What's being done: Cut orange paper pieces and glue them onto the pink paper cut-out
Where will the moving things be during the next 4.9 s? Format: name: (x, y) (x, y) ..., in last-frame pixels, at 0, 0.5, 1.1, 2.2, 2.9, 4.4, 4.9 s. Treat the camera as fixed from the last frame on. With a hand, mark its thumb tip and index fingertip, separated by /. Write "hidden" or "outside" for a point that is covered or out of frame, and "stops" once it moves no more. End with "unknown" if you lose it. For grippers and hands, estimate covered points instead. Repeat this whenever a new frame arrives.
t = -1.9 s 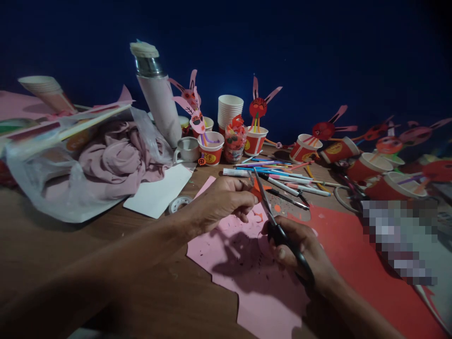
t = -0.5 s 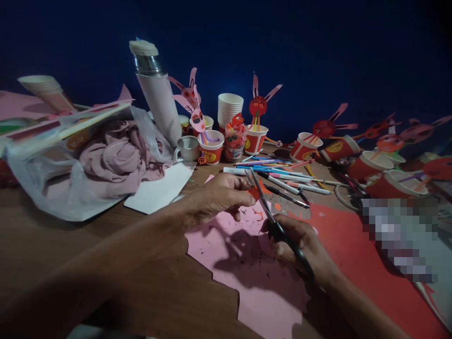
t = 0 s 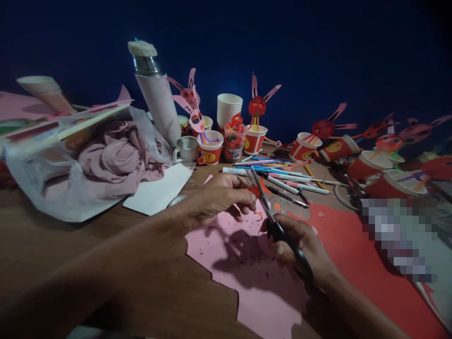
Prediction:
left hand: (257, 200)/(259, 200) (250, 206)/(254, 205) (250, 203)/(252, 204) (254, 202)/(254, 209) (255, 200)/(255, 205) (251, 198)/(251, 201) (255, 196)/(254, 200)

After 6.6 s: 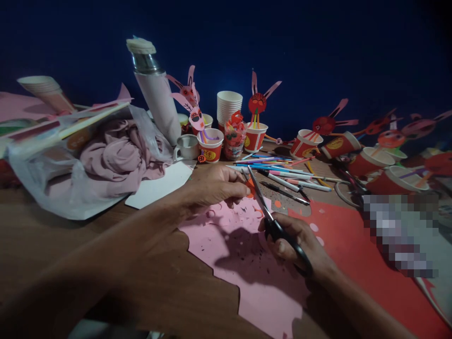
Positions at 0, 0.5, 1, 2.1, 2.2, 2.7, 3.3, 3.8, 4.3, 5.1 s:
right hand: (269, 248)/(264, 236) (267, 248)/(265, 240) (268, 237)/(266, 232) (271, 241)/(263, 234) (271, 241)/(262, 234) (273, 242)/(265, 235) (269, 243)/(264, 235) (269, 240)/(266, 232) stops

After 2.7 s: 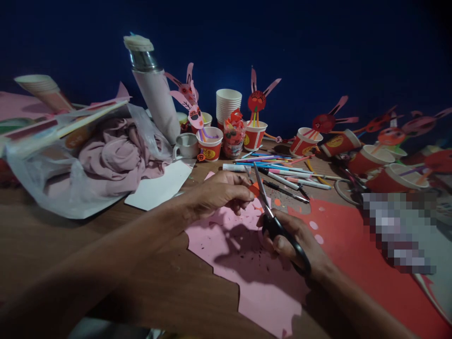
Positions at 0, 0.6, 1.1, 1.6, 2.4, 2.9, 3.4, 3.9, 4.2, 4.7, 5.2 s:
left hand: (253, 197)/(256, 195) (252, 198)/(253, 197) (252, 193)/(254, 194) (251, 189)/(254, 190) (255, 192)/(257, 192) (261, 189)/(259, 192) (255, 194)/(254, 197) (255, 197)/(256, 199) (254, 197)/(255, 199) (253, 200)/(256, 201) (250, 201)/(258, 202)

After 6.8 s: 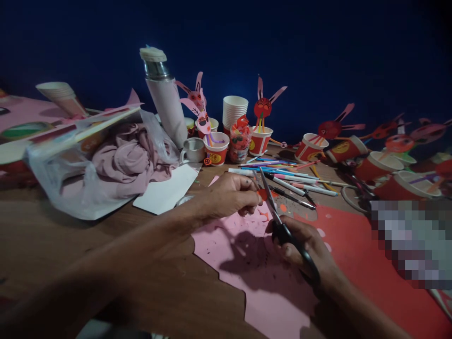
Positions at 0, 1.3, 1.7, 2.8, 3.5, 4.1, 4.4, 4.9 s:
black-handled scissors: (280, 228) (280, 231) (278, 229) (287, 195) (279, 195) (287, 214) (286, 210) (269, 213)
small orange paper piece: (262, 195) (258, 201) (256, 201) (237, 191) (224, 182) (256, 174) (266, 174) (260, 182)
left hand: (260, 202)/(256, 206) (253, 206)/(256, 209) (253, 205)/(253, 210) (239, 188)/(237, 197) (231, 181)/(226, 189) (258, 176)/(258, 186) (268, 175)/(269, 185) (261, 181)/(261, 193)
right hand: (277, 248)/(270, 239) (282, 257)/(278, 249) (276, 254)/(275, 245) (290, 206)/(286, 188) (285, 204)/(280, 189) (286, 223)/(280, 200) (283, 222)/(273, 202) (266, 227)/(259, 213)

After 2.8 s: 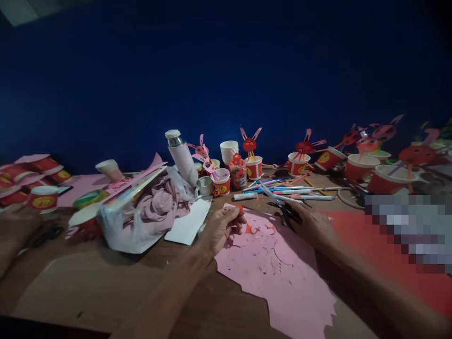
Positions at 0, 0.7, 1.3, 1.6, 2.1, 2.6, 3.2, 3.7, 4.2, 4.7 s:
black-handled scissors: (284, 206) (278, 207) (280, 218) (277, 214) (269, 221) (269, 225) (270, 228) (269, 227) (269, 226) (267, 221)
small orange paper piece: (239, 208) (229, 204) (247, 192) (256, 191) (255, 198) stops
left hand: (240, 205)/(241, 213) (234, 201)/(233, 209) (249, 193)/(250, 200) (257, 191)/(260, 198) (256, 198)/(258, 206) (256, 201)/(260, 210) (257, 202)/(260, 212) (257, 201)/(259, 212) stops
right hand: (289, 215)/(282, 200) (285, 214)/(278, 202) (279, 225)/(273, 209) (275, 223)/(268, 211) (266, 231)/(263, 224) (266, 238)/(262, 227) (266, 241)/(263, 229) (267, 240)/(265, 228) (267, 237)/(264, 229) (267, 229)/(264, 228)

